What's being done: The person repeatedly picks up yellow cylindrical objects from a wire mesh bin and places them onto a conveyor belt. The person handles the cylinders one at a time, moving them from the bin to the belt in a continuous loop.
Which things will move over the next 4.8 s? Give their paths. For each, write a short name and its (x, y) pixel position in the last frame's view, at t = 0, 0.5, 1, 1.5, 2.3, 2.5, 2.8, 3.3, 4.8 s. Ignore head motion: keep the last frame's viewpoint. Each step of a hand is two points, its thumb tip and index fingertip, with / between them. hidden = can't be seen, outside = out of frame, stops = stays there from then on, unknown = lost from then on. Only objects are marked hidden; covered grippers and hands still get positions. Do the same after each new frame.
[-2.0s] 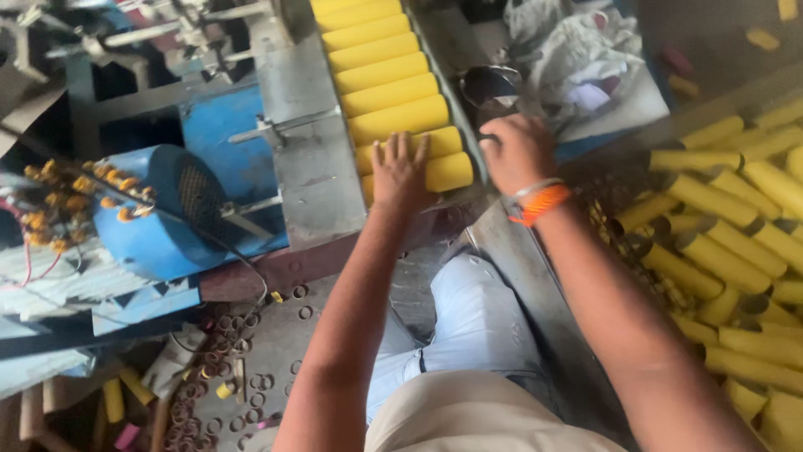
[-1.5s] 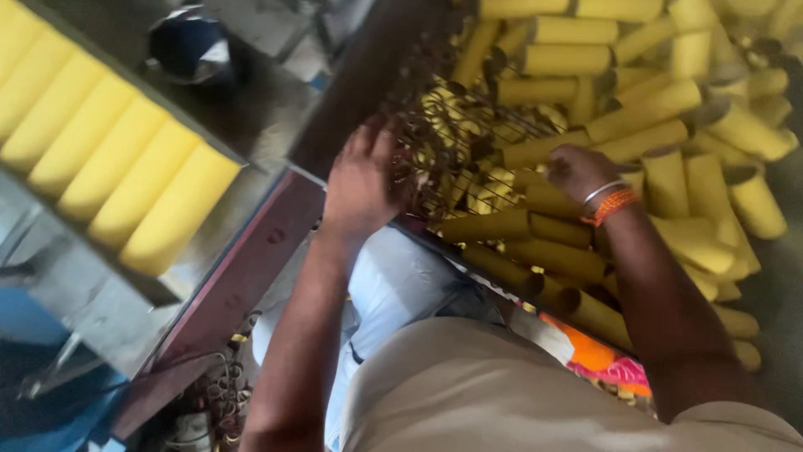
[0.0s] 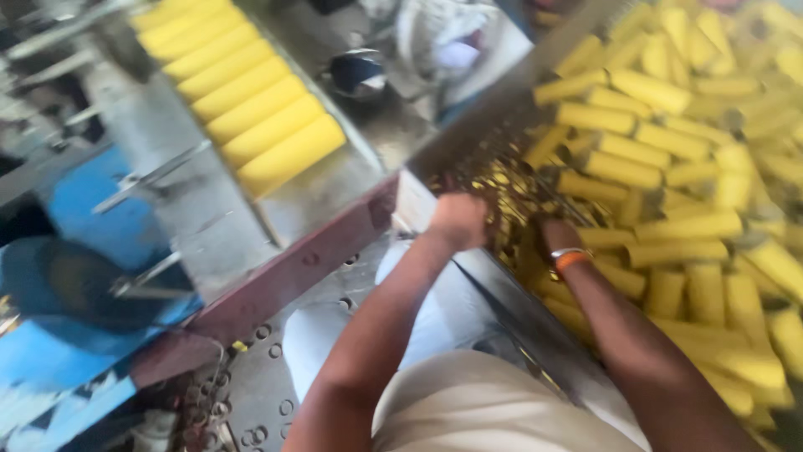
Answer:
pair of yellow tubes: (533, 251) (408, 123) (309, 172) (272, 145) stops
pair of yellow tubes: hidden hidden hidden hidden hidden (540, 253) (545, 214) (402, 142) (263, 157)
left hand: (491, 227)/(474, 220) (427, 191)/(379, 146) (348, 201)/(309, 136) (492, 233)/(487, 199) (491, 233)/(486, 203) (487, 231)/(483, 201) (501, 222)/(478, 164) (417, 204)/(348, 119) (501, 218)/(496, 191)
right hand: (538, 229)/(532, 221) (469, 89)/(472, 56) (416, 140)/(420, 126) (560, 280)/(567, 262) (532, 259)/(525, 253) (534, 226)/(527, 213) (575, 186)/(571, 174) (447, 106)/(441, 83) (490, 196)/(503, 176)

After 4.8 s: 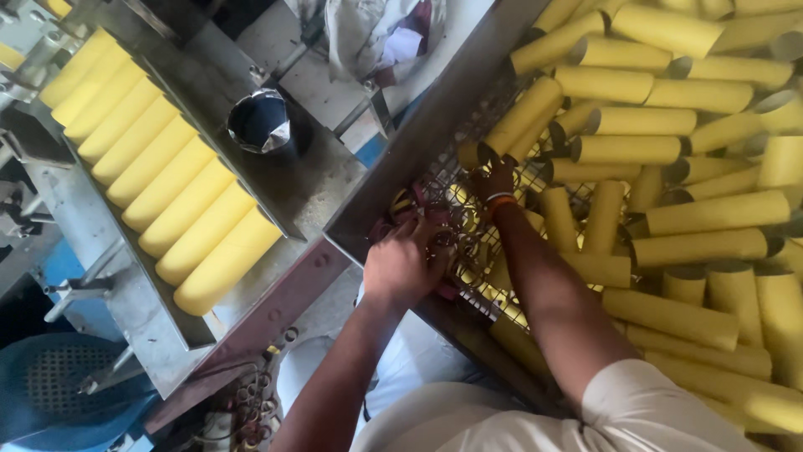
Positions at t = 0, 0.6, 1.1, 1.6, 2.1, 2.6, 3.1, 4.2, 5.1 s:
pair of yellow tubes: (524, 123) (529, 165) (207, 338) (187, 319) (199, 273) (147, 255) stops
pair of yellow tubes: hidden hidden hidden hidden hidden (517, 236) (517, 242) (452, 238) (227, 271)
left hand: (451, 251)/(442, 217) (430, 249)/(417, 233) (324, 326)/(217, 278) (293, 283)/(203, 257) (265, 267)/(196, 222) (362, 259)/(326, 201) (428, 276)/(421, 238) (393, 294)/(352, 233) (282, 277)/(211, 232)
right hand: (474, 174)/(485, 147) (561, 165)/(572, 156) (390, 241)/(374, 198) (300, 242)/(267, 205) (278, 214)/(246, 214) (547, 201)/(559, 178) (516, 266)/(512, 234) (509, 189)/(483, 185) (368, 182)/(351, 167)

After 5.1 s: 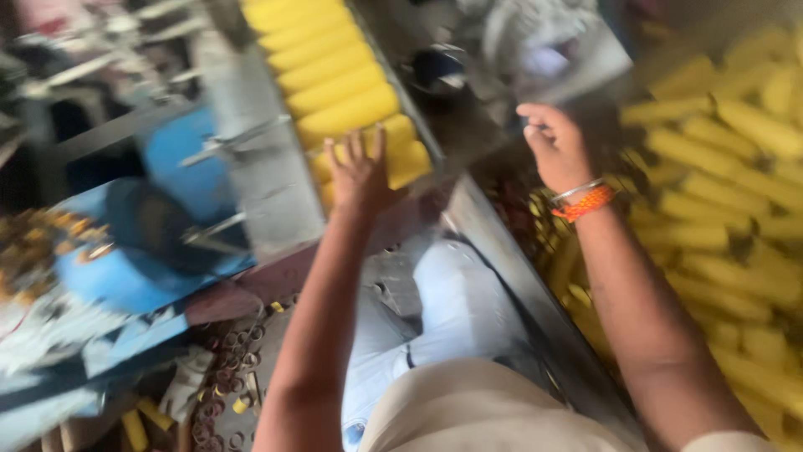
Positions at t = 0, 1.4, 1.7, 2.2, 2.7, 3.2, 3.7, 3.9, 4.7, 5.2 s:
pair of yellow tubes: (373, 161) (335, 104) stops
pair of yellow tubes: hidden (630, 200) (570, 174) (415, 156) (367, 164) (349, 136) stops
pair of yellow tubes: hidden hidden hidden hidden hidden (613, 250) (613, 250) (599, 266) (553, 159) (393, 181)
left hand: (411, 188)/(379, 122) (548, 220)/(542, 185) (509, 232)/(493, 208) (461, 202)/(427, 138) (401, 198)/(371, 126) (553, 238)/(549, 182) (550, 242)/(550, 208) (551, 241)/(552, 216) (487, 232)/(473, 236) (464, 224)/(429, 190)
right hand: (528, 133)/(522, 115) (697, 202)/(692, 186) (653, 157)/(643, 143) (475, 120)/(473, 90) (439, 125)/(441, 114) (613, 267)/(624, 255) (572, 246)/(559, 230) (562, 255)/(545, 239) (648, 136)/(651, 119) (478, 123)/(474, 100)

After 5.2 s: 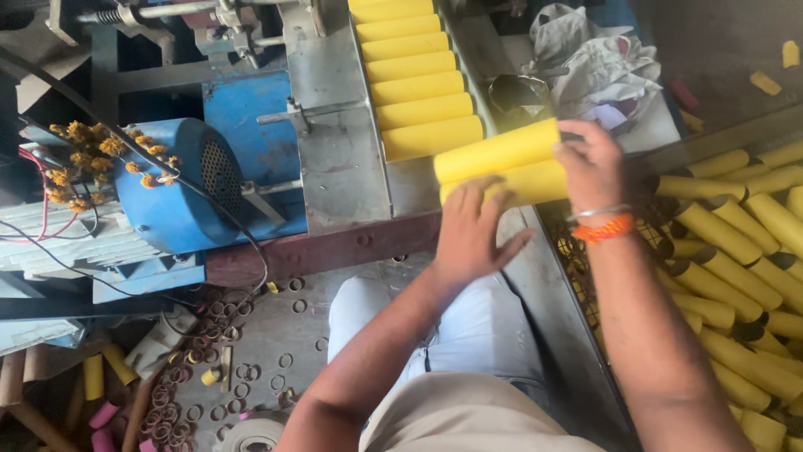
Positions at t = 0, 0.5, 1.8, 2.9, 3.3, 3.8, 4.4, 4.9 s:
pair of yellow tubes: (502, 166) (447, 158) (423, 104) stops
pair of yellow tubes: hidden hidden (630, 313) (502, 166) (432, 161) (421, 128) stops
pair of yellow tubes: hidden hidden hidden hidden hidden (692, 256) (670, 254) (646, 270)
left hand: (531, 232)/(510, 191) (452, 201)/(443, 131) (591, 289)/(595, 267) (527, 245)/(503, 196) (446, 199)/(438, 130) (574, 276)/(592, 224) (585, 286)/(590, 252) (584, 282)/(576, 253)
right hand: (556, 148)/(558, 127) (551, 152)/(553, 146) (649, 317)/(653, 311) (562, 152)/(569, 135) (492, 151)/(496, 146) (588, 337)/(596, 326) (596, 242)/(607, 244) (671, 286)/(665, 278)

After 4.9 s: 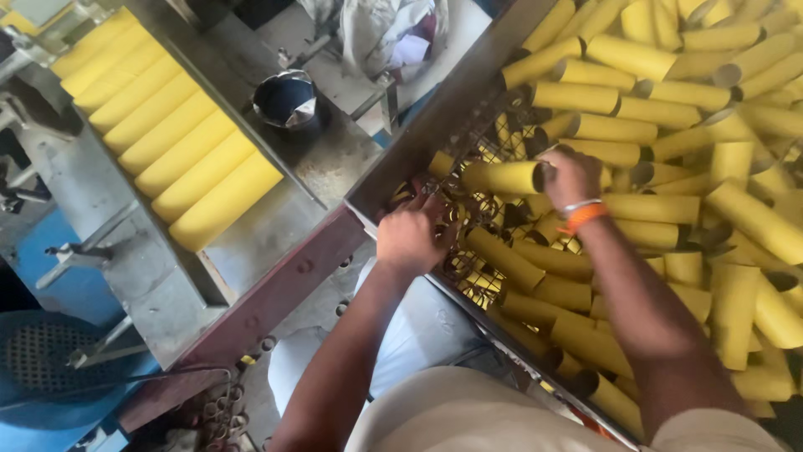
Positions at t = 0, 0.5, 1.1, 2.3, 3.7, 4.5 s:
pair of yellow tubes: (504, 180) (375, 234) (254, 223) (204, 205) stops
pair of yellow tubes: hidden hidden hidden (581, 218) (526, 214) (252, 232)
left hand: (456, 228)/(438, 203) (388, 252)/(341, 215) (330, 236)/(257, 202) (516, 267)/(514, 237) (483, 276)/(481, 246) (325, 264)/(251, 211)
right hand: (550, 165)/(541, 161) (491, 138)/(499, 100) (298, 160)/(295, 138) (588, 196)/(619, 169) (563, 202)/(563, 198) (299, 173)/(287, 155)

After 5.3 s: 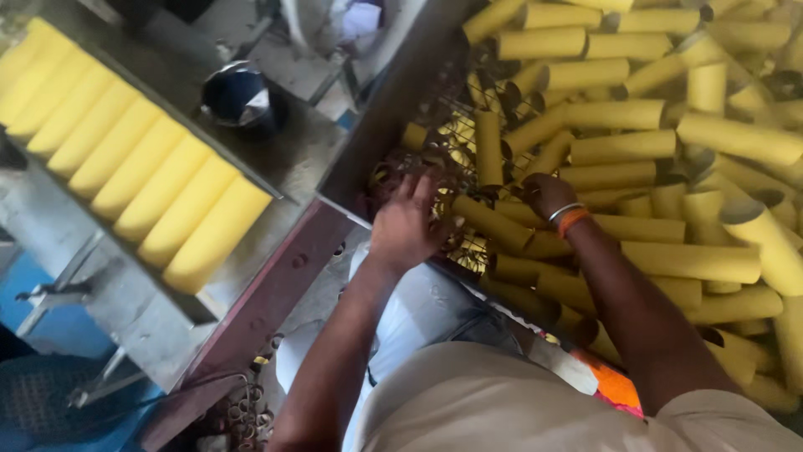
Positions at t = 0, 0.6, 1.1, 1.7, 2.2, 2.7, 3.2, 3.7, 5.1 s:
pair of yellow tubes: (514, 157) (489, 168) (499, 220) (231, 202) (207, 226) (180, 208) stops
pair of yellow tubes: hidden hidden hidden hidden hidden hidden (506, 271) (468, 170) (191, 245)
left hand: (453, 216)/(430, 161) (457, 209)/(446, 182) (442, 209)/(425, 174) (291, 224)/(190, 177) (290, 209)/(231, 167) (462, 225)/(447, 183) (460, 220)/(447, 190) (431, 222)/(408, 185) (354, 217)/(311, 172)
right hand: (518, 194)/(524, 185) (466, 196)/(464, 193) (485, 195)/(475, 196) (281, 147)/(246, 144) (451, 118)/(446, 80) (493, 232)/(491, 225) (478, 254)/(474, 254) (532, 134)/(527, 123) (513, 175)/(513, 166)

